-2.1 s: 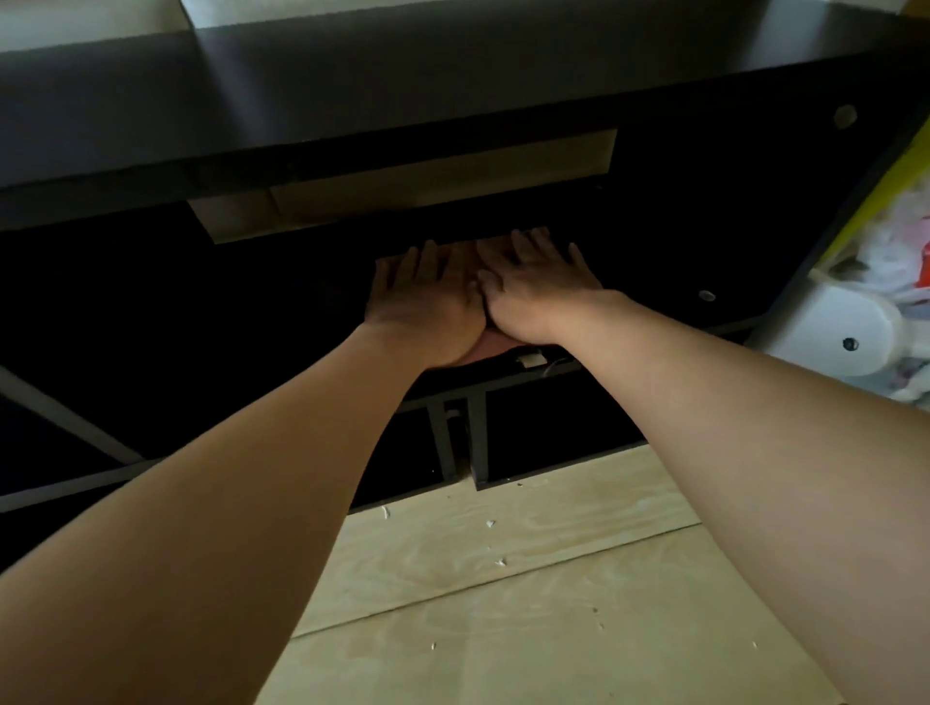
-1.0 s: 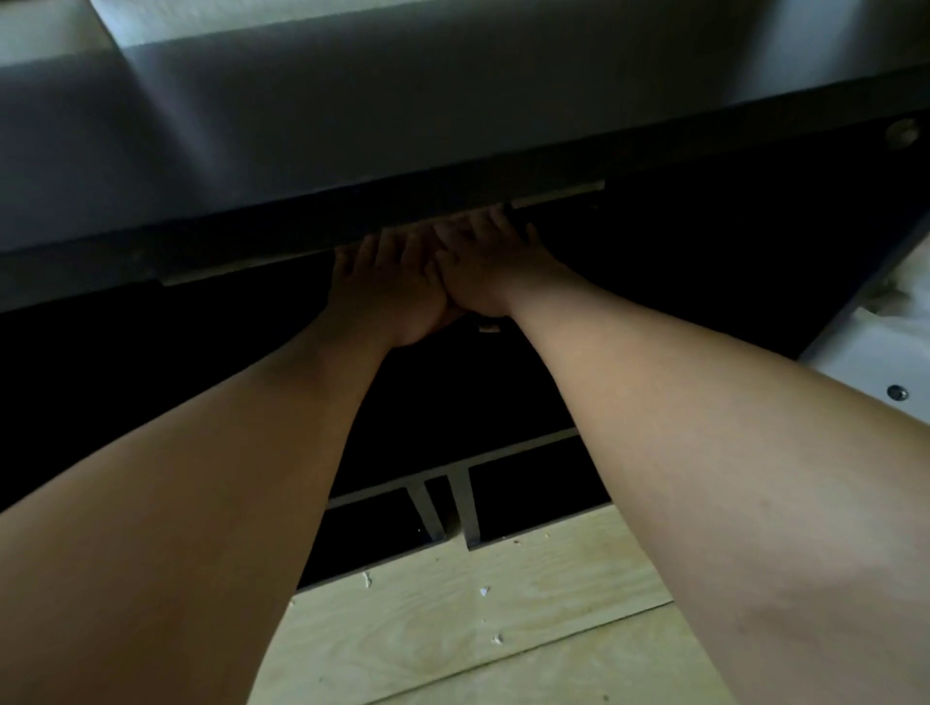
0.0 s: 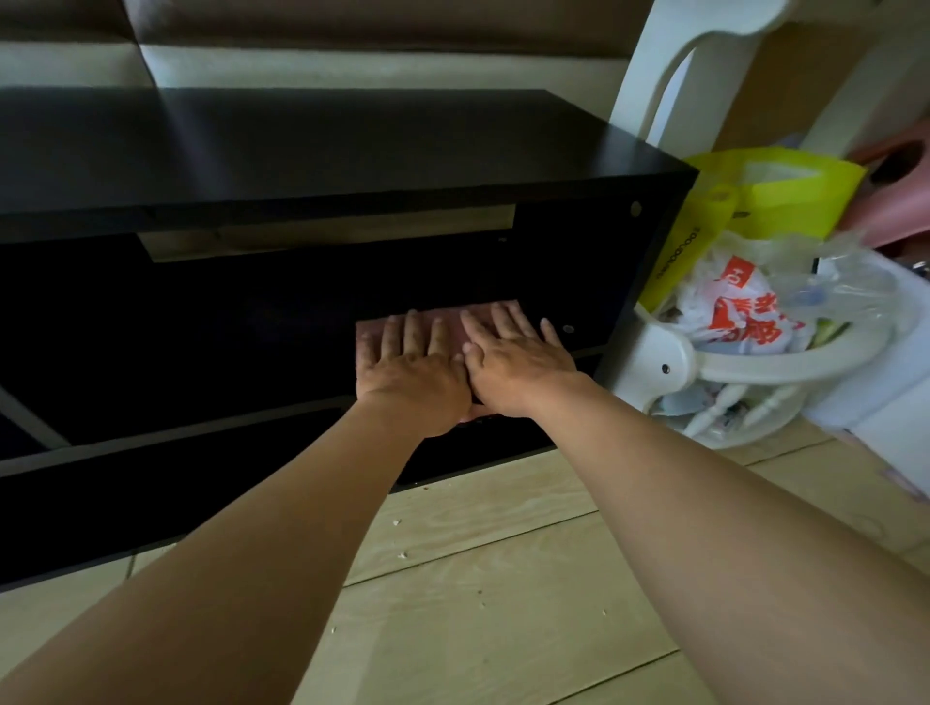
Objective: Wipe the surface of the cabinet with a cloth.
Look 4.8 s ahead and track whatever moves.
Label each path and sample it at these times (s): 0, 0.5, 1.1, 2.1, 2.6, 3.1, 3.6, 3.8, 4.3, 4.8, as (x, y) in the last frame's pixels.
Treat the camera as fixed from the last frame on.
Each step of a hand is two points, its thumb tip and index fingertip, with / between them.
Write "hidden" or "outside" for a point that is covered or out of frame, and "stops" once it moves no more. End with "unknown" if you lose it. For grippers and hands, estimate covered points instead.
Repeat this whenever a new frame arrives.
pink cloth with black trim: (453, 356) (521, 356) (494, 320) (470, 274) (466, 289) (458, 349) (456, 351) (458, 355) (462, 363) (527, 459)
left hand: (478, 379)/(435, 309) (568, 390)/(518, 314) (497, 292)/(482, 263) (487, 264)/(467, 227) (505, 299)/(467, 240) (465, 323)/(447, 286) (463, 365)/(434, 311) (463, 359)/(437, 310) (482, 410)/(441, 320) (460, 516)/(486, 448)
right hand: (468, 346)/(468, 304) (539, 354)/(545, 313) (498, 273)/(510, 258) (472, 243)/(478, 235) (472, 250)/(480, 240) (464, 302)/(472, 282) (477, 330)/(505, 307) (499, 331)/(549, 323) (495, 336)/(514, 365) (544, 465)/(536, 442)

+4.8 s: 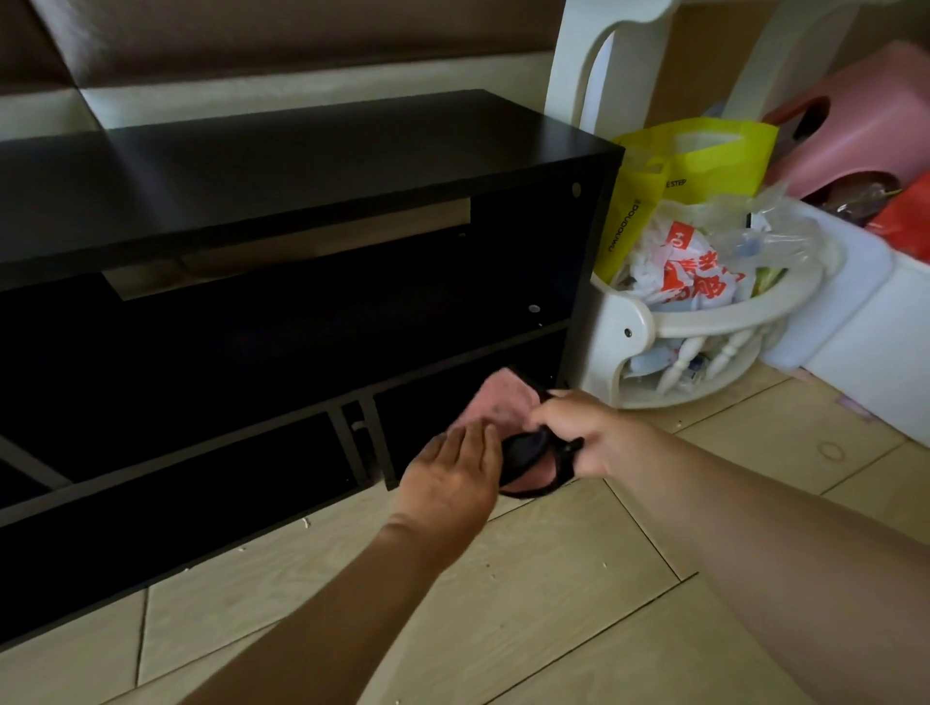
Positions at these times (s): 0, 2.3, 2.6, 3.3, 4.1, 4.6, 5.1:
pink cloth with black trim: (511, 433) hidden hidden hidden (471, 381) (479, 378) (488, 375)

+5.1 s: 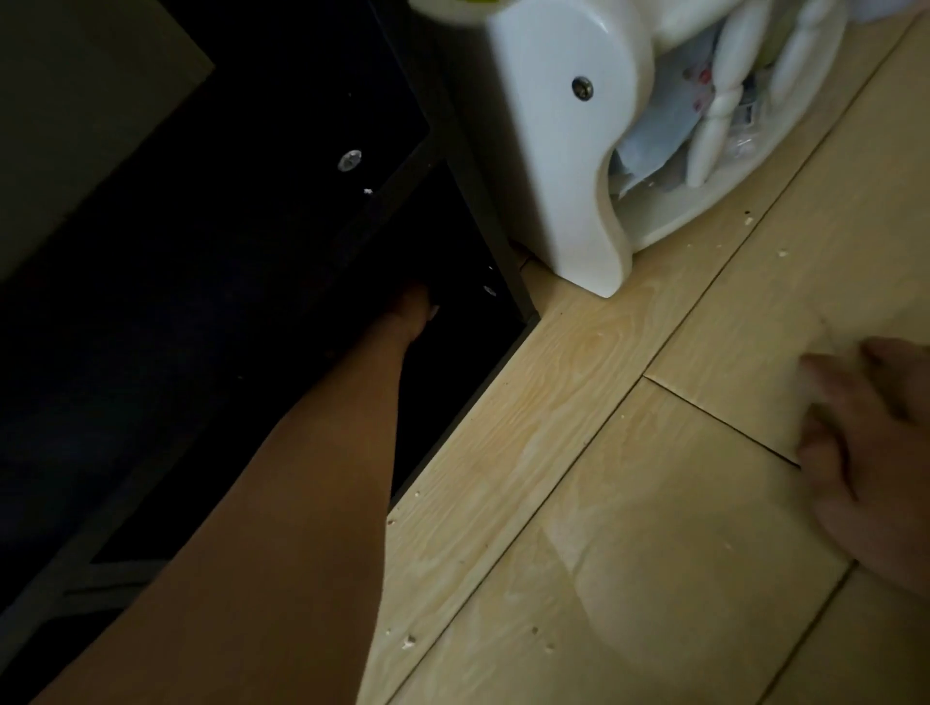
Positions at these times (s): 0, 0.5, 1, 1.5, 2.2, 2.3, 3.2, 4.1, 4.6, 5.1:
pink cloth with black trim: (417, 302) (431, 342) (387, 377) (418, 382) hidden hidden hidden hidden hidden hidden
left hand: (426, 292)/(440, 316) (470, 319)/(416, 297) (424, 425)/(381, 348) (408, 465)/(408, 365) unknown
right hand: (807, 447)/(820, 378) (815, 429)/(824, 366) (823, 448)/(825, 380) (831, 429)/(811, 374) unknown

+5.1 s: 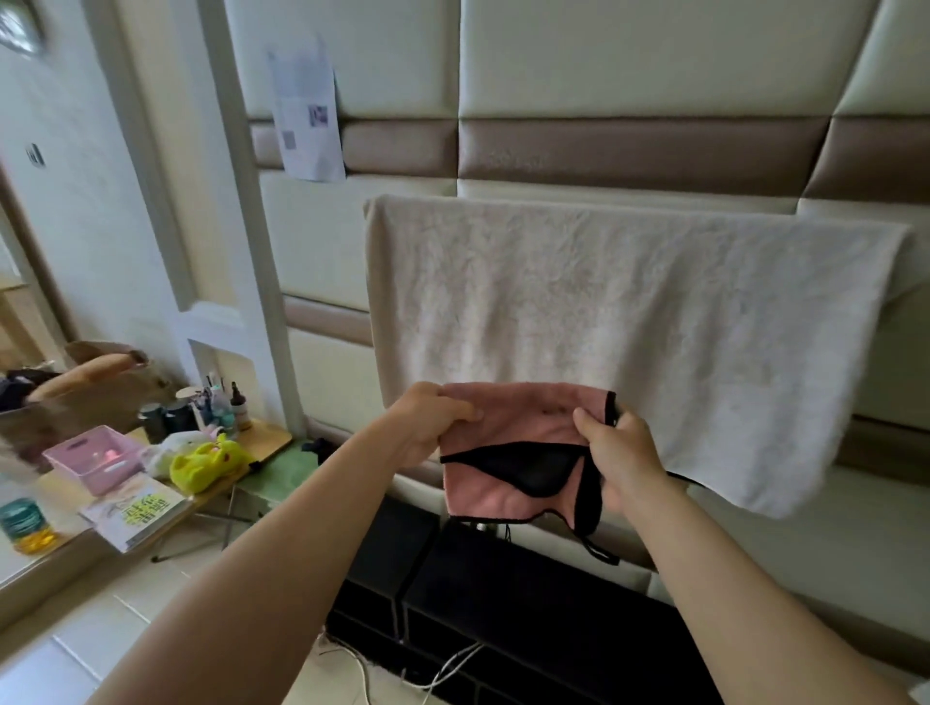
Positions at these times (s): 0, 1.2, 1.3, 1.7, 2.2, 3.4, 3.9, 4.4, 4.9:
pink cloth with black trim: (523, 455) (323, 390) (310, 381) (285, 372) (185, 340) (257, 389) (262, 423) (262, 438) (261, 440)
left hand: (478, 423)/(474, 416) (302, 359)/(300, 359) (291, 350)/(288, 349) (274, 342)/(274, 341) (160, 331)/(177, 327) (234, 379)/(244, 378) (245, 415)/(253, 408) (258, 439)/(272, 428) (263, 443)/(267, 429)
right hand: (574, 410)/(573, 403) (368, 370)/(368, 368) (356, 364)/(356, 361) (331, 361)/(331, 359) (225, 345)/(234, 339) (277, 401)/(287, 393) (281, 437)/(283, 427) (280, 444)/(291, 440) (276, 441)/(288, 439)

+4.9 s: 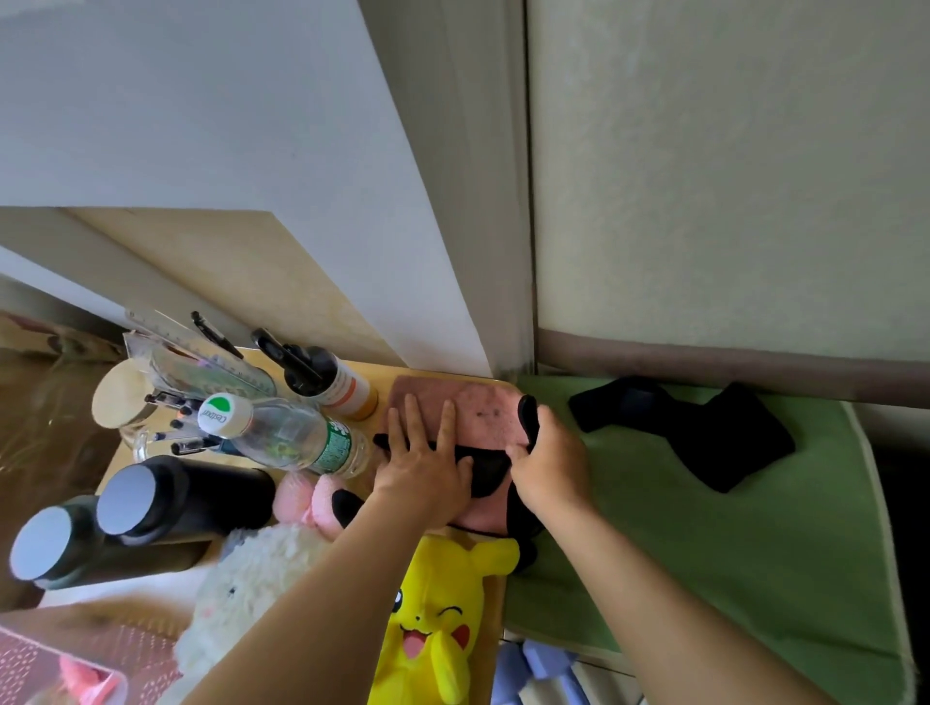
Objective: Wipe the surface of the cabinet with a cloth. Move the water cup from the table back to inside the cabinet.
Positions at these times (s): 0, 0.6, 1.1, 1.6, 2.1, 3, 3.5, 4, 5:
pink cloth with black trim: (468, 455) (437, 451) stops
left hand: (468, 451)/(441, 397) (466, 451)/(453, 380) outside/(266, 449) unknown
right hand: (513, 441)/(529, 412) (546, 431)/(565, 402) outside/(648, 584) unknown

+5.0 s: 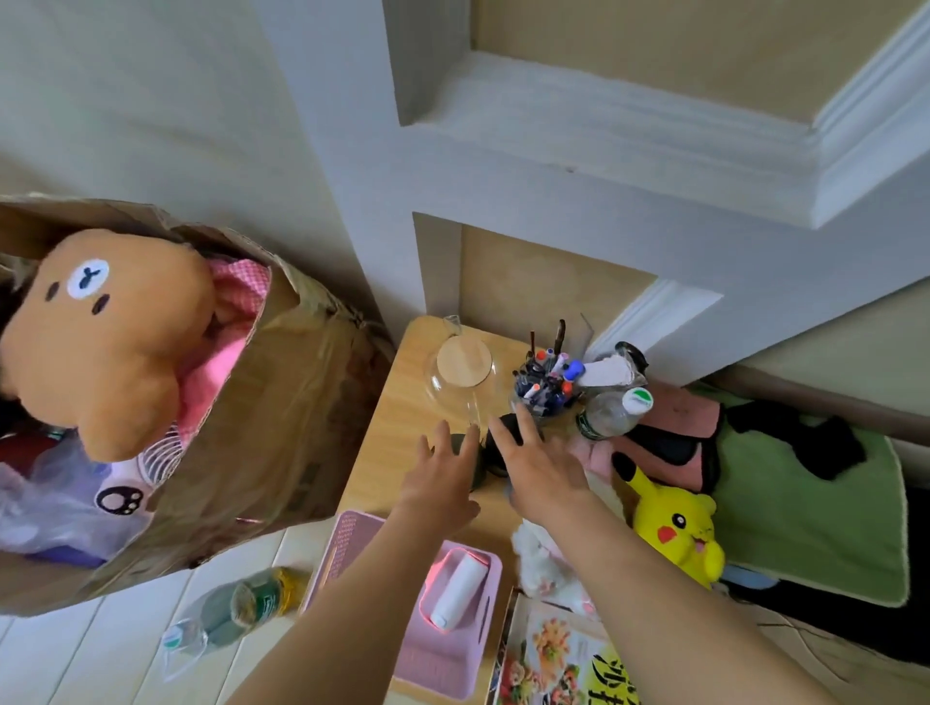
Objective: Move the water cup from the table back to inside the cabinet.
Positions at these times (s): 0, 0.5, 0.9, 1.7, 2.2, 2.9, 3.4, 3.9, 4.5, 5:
gray-green lidded cup: (465, 459) (464, 463) (491, 465) hidden hidden hidden hidden hidden hidden hidden
black lidded cup: (504, 443) (504, 447) (543, 462) outside hidden hidden hidden hidden hidden hidden
left hand: (477, 507)/(474, 423) (463, 494)/(471, 432) (488, 505)/(502, 429) unknown
right hand: (519, 484)/(495, 409) (516, 467)/(495, 416) (552, 504)/(553, 433) unknown

